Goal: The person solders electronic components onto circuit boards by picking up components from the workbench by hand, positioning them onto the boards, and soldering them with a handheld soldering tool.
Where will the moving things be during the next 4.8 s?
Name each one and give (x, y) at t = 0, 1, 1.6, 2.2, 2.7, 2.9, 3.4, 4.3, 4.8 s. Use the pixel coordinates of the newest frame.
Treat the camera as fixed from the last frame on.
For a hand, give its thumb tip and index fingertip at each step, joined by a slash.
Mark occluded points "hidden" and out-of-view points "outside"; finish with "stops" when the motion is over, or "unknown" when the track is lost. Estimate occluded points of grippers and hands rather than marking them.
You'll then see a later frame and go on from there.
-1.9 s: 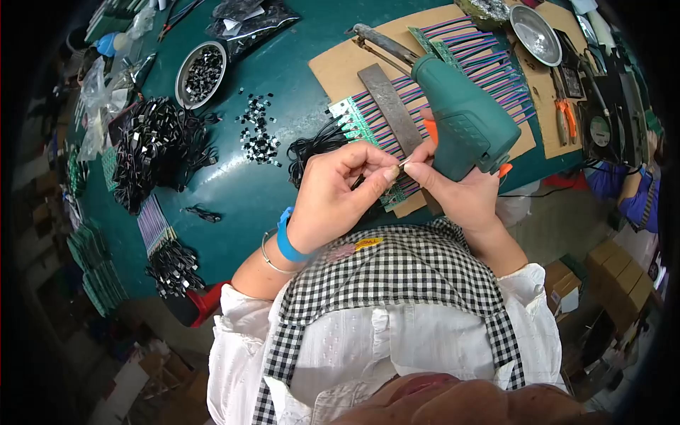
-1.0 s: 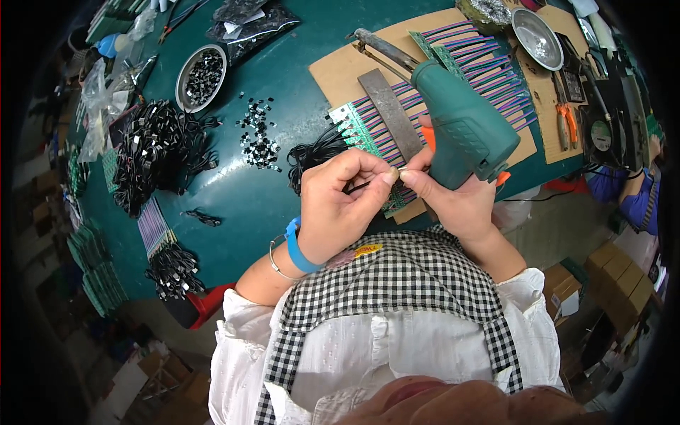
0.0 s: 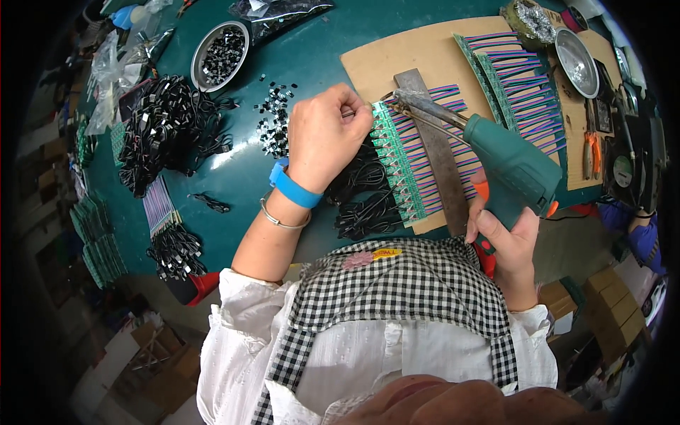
green soldering gun: (506, 159) (516, 162) (501, 166) (530, 159) (529, 167) (489, 155) (510, 143) (575, 159) (558, 155)
flat metal file: (437, 149) (437, 149) (437, 149) (437, 149) (437, 149) (435, 146) (443, 142) (488, 152) (470, 139)
green circuit board strip with ribbon wires: (409, 161) (409, 161) (409, 161) (409, 161) (409, 161) (409, 161) (406, 160) (193, 181) (134, 182)
coiled black USB cable: (347, 114) (349, 115) (350, 115) (350, 117) (325, 130) (330, 132) hidden hidden hidden
left hand: (361, 108)/(355, 112) (362, 111)/(356, 112) (365, 114)/(356, 116) (364, 111)/(353, 114) (338, 131)/(335, 119) (342, 151)/(331, 109) (371, 192)/(343, 109) (185, 240)/(174, 202) (126, 209)/(127, 206)
right hand: (482, 211)/(487, 167) (487, 215)/(493, 169) (473, 221)/(481, 177) (498, 211)/(504, 165) (467, 228)/(499, 166) (450, 207)/(487, 160) (455, 187)/(482, 147) (502, 186)/(544, 145) (484, 188)/(527, 146)

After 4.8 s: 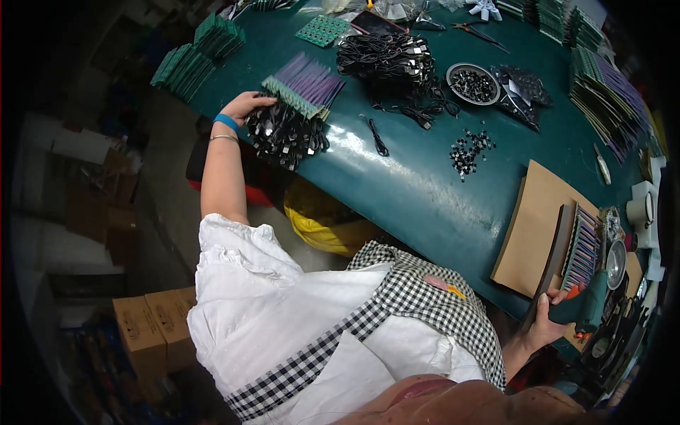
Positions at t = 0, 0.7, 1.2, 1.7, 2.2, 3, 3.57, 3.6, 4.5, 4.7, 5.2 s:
green soldering gun: (594, 299) (584, 334) (562, 381) (577, 380) (593, 277) (556, 215) (587, 260) (586, 265) (593, 259) (591, 260) (589, 266)
flat metal file: (554, 260) (559, 291) (562, 330) (575, 326) (558, 234) (546, 188) (540, 205) (541, 206) (538, 213) stops
green circuit board strip with ribbon wires: (577, 251) (577, 251) (574, 236) (556, 227) (517, 203) stops
left hand: (273, 100)/(273, 99) (371, 70)/(371, 53) (555, 260)/(594, 211) (576, 190)/(598, 180) (523, 182)/(530, 151) (505, 241)/(534, 172) (558, 368)/(545, 352) (554, 398)/(540, 378) (588, 398)/(575, 399) (578, 400)/(568, 400) (579, 395)/(574, 394)
right hand: (542, 296)/(580, 284) (542, 319)/(578, 315) (536, 352)/(564, 361) (550, 346)/(579, 357) (539, 267)/(577, 257) (522, 232)/(562, 219) (533, 246)/(555, 242) (534, 246)/(557, 243) (554, 253)/(569, 251) (550, 253)/(567, 249) (549, 255)/(572, 254)

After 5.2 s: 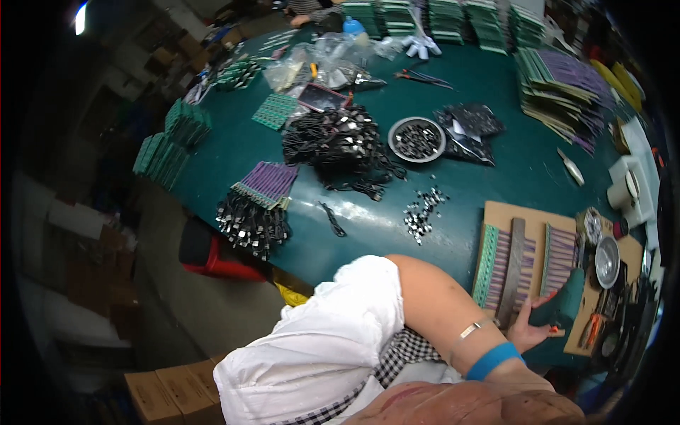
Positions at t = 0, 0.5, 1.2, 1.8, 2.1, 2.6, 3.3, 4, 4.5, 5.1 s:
green soldering gun: (568, 297) (541, 286) (543, 275) (639, 252) (579, 245) (573, 254) (555, 250) (548, 260) (526, 268) (554, 291)
small black and silver component: hidden hidden hidden hidden hidden (505, 222) (530, 280) (526, 278) (506, 279) (488, 229)
left hand: (564, 421)/(562, 419) (490, 301)/(506, 253) (487, 304)/(494, 250) (431, 185)/(429, 184) (446, 200)/(445, 194) (488, 225)/(499, 222) (500, 291)/(523, 287) (505, 290)/(520, 280) (491, 280)/(493, 281) (480, 233)/(477, 237)
right hand: (528, 300)/(551, 292) (506, 300)/(536, 288) (510, 296)/(538, 280) (596, 282)/(617, 257) (543, 276)/(559, 254) (536, 281)/(550, 255) (526, 284)/(535, 256) (516, 285)/(530, 259) (505, 287)/(513, 273) (523, 317)/(531, 292)

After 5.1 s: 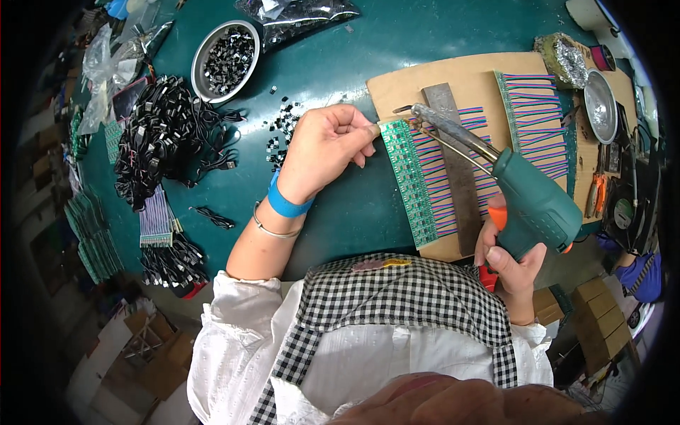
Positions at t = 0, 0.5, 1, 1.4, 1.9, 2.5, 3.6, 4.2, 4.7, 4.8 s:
green soldering gun: (530, 194) (519, 199) (515, 197) (512, 196) (528, 205) (539, 198) (540, 194) (497, 161) (496, 170) (518, 167)
small black and silver component: hidden hidden hidden hidden hidden hidden (333, 110) (443, 233) (425, 211) (396, 169)
right hand: (487, 251)/(492, 198) (478, 251)/(486, 206) (475, 245)/(487, 209) (472, 244)/(485, 215) (482, 251)/(494, 216) (493, 249)/(503, 195) (492, 250)/(501, 189) (447, 230)/(467, 167) (443, 222)/(463, 167) (455, 220)/(472, 168)

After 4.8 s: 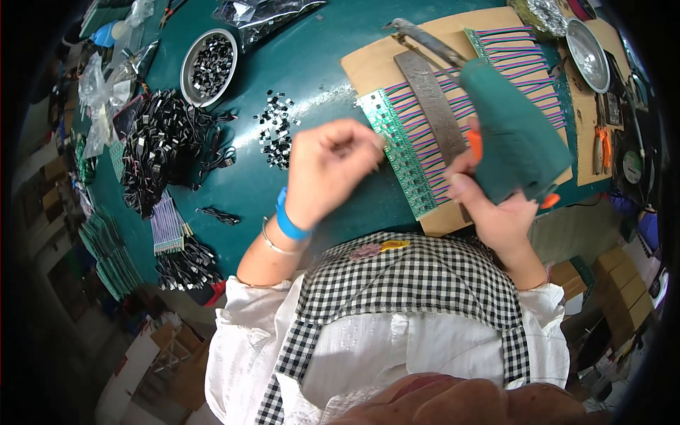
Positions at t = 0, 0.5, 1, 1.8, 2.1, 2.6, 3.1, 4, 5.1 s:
green soldering gun: (508, 119) (526, 160) (520, 161) (511, 158) (513, 159) (532, 160) (548, 149) (545, 146) (501, 143)
small black and silver component: (385, 141) (365, 114) stops
left hand: (379, 148)/(381, 148) (363, 116)/(363, 123) (362, 115)/(362, 122) (361, 115)/(363, 120) (360, 114)/(362, 120) (360, 114)/(363, 121) (355, 113)/(359, 118) (320, 130)/(326, 122) (435, 234)/(435, 215)
right hand: (451, 183)/(461, 128) (486, 219)/(495, 162) (483, 221)/(491, 168) (477, 217)/(485, 174) (477, 216)/(486, 177) (493, 218)/(497, 172) (511, 211)/(513, 154) (504, 212)/(505, 150) (446, 219)/(454, 149)

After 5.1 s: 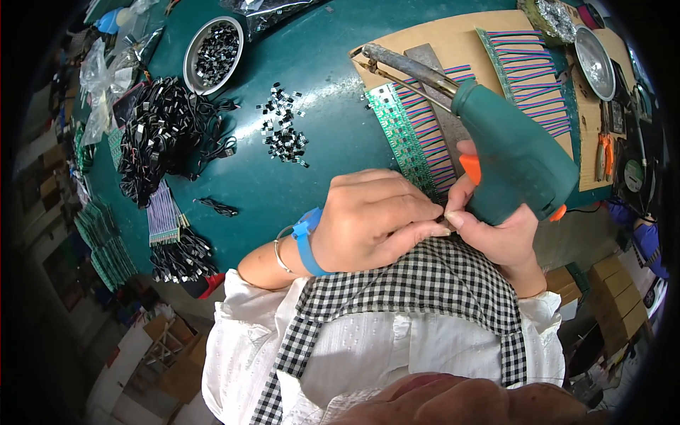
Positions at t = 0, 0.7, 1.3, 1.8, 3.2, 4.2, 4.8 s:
green soldering gun: (508, 143) (543, 164) (528, 175) (526, 175) (524, 180) (567, 163) (559, 156)
small black and silver component: (444, 221) (376, 118) stops
left hand: (439, 232)/(440, 213) (371, 119)/(372, 124) (369, 118)/(371, 126) (369, 117)/(372, 127) (371, 117)/(374, 126) (334, 106)/(340, 107) (306, 115)/(294, 108)
right hand: (450, 218)/(461, 147) (497, 214)/(510, 156) (487, 231)/(496, 175) (487, 230)/(495, 175) (485, 232)/(490, 191) (524, 222)/(523, 162) (520, 213)/(520, 155)

